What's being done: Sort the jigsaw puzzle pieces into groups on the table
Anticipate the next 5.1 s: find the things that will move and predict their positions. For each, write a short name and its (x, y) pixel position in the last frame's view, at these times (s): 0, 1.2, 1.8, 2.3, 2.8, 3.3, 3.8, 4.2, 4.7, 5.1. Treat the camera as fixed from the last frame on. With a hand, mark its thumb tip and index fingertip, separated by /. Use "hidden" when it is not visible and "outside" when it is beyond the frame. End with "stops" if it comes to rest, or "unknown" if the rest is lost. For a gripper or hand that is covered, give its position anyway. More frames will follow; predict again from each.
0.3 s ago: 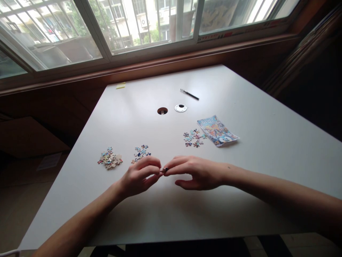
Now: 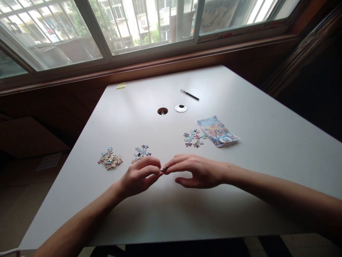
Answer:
dark purple jigsaw piece: (164, 170) (161, 164) (161, 164) (161, 159) (162, 159) (167, 153) (180, 135) (171, 154) (186, 150) (196, 146)
dark jigsaw piece: (161, 171) (159, 164) (159, 164) (159, 162) stops
left hand: (159, 173)/(160, 176) (158, 166)/(156, 168) (158, 164)/(157, 166) (157, 162)/(157, 162) (156, 164)/(158, 167) (156, 166)/(160, 165) (157, 166)/(162, 164) (157, 166)/(161, 164) stops
right hand: (179, 181)/(163, 177) (177, 185)/(161, 170) (177, 192)/(161, 167) (177, 186)/(161, 162) (178, 189)/(158, 162) (175, 162)/(167, 159) (181, 145)/(185, 142) (191, 137)/(193, 137) (177, 165)/(167, 159) (182, 154)/(176, 156)

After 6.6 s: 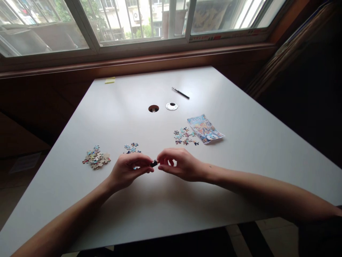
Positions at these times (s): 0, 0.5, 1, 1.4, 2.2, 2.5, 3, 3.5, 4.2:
dark jigsaw piece: (154, 163) (155, 166) (179, 120) (176, 128) stops
dark multicolored jigsaw piece: hidden hidden hidden hidden hidden hidden hidden (94, 148) (146, 160)
left hand: (151, 169)/(152, 163) (153, 172)/(154, 167) (149, 168)/(148, 167) (148, 168)/(149, 172) (93, 142)/(96, 142) (104, 154)/(101, 154) (105, 152)/(101, 153) (104, 150)/(102, 149) (144, 164)/(145, 161)
right hand: (160, 166)/(159, 164) (161, 166)/(160, 167) (183, 121)/(183, 122) (182, 125)/(181, 126) (176, 136)/(173, 137) (169, 168)/(167, 168) stops

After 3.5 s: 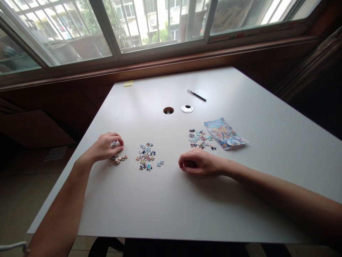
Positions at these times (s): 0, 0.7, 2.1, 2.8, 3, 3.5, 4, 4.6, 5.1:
dark multicolored jigsaw piece: (115, 145) (165, 160) (190, 135) (187, 137) stops
light blue jigsaw piece: hidden hidden hidden hidden hidden (114, 141) (112, 141) (158, 152) (140, 144)
left hand: (123, 147)/(121, 147) (161, 164)/(161, 161) (163, 169)/(170, 168) (158, 166)/(166, 166) (129, 142)/(134, 142) (114, 142)/(117, 140) (114, 142)/(116, 141) (155, 158)/(156, 149) (140, 147)/(141, 141)
right hand: (186, 169)/(184, 171) (186, 169)/(184, 170) (192, 134)/(191, 136) (189, 136)/(189, 137) (190, 137)/(189, 138) (191, 137)/(190, 136) (191, 137)/(190, 137) stops

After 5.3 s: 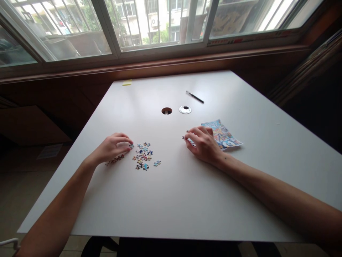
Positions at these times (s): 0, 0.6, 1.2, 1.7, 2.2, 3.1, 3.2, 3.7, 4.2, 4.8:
blue patterned jigsaw piece: hidden hidden (120, 146) (132, 143) (134, 144) stops
reddish jigsaw piece: hidden hidden (121, 157) (121, 157) (121, 156) (122, 153) (122, 152) (128, 138) (146, 153) (171, 172)
left hand: (131, 148)/(133, 144) (122, 152)/(122, 150) (121, 147)/(120, 147) (125, 142)/(123, 135) (131, 145)/(136, 142) (122, 155)/(125, 155) (122, 154)/(124, 155) (127, 142)/(128, 136) (142, 154)/(146, 150) (165, 179)/(180, 185)
right hand: (187, 139)/(186, 140) (188, 140)/(185, 140) (187, 140)/(185, 140) (187, 140)/(185, 140) (187, 140)/(185, 140) (187, 140)/(185, 141) (187, 140)/(185, 141) (187, 140)/(185, 140) (185, 145)/(183, 146) (174, 176)/(173, 167)

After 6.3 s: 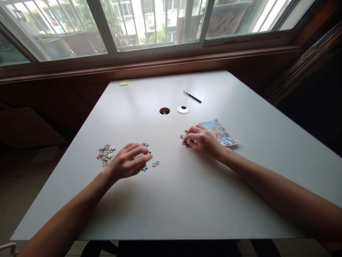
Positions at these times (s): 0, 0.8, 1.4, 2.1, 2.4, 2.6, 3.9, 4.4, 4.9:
dark patterned jigsaw piece: hidden (111, 149) (156, 159) (164, 167) (163, 166) (166, 160) (183, 148) hidden hidden
left hand: (143, 158)/(150, 157) (112, 148)/(111, 149) (152, 160)/(155, 161) (163, 169)/(160, 168) (164, 170)/(159, 168) (162, 170)/(156, 165) (154, 161)/(151, 164) (135, 147)/(135, 149) (107, 144)/(107, 142)
right hand: (189, 139)/(185, 143) (190, 139)/(187, 142) (186, 144)/(183, 144) (167, 169)/(166, 166) (169, 169)/(168, 167) (172, 162)/(173, 161) (183, 148)/(185, 148) (188, 146)/(189, 147) (188, 144)/(188, 145)

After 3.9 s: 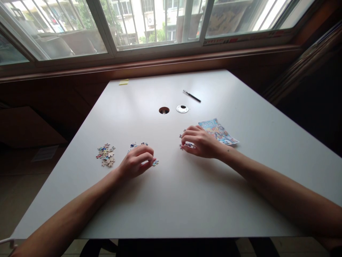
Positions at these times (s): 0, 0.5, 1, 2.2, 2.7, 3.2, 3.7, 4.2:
blue-gray jigsaw piece: hidden hidden (106, 145) (125, 143) (132, 138) (140, 140) stops
left hand: (153, 160)/(151, 163) (134, 146)/(133, 148) (106, 143)/(106, 142) (125, 145)/(125, 141) (131, 143)/(130, 137) (139, 140)/(140, 140) (113, 134)/(116, 134) (109, 145)/(108, 144)
right hand: (183, 148)/(184, 147) (187, 145)/(188, 146) (188, 143)/(188, 144) stops

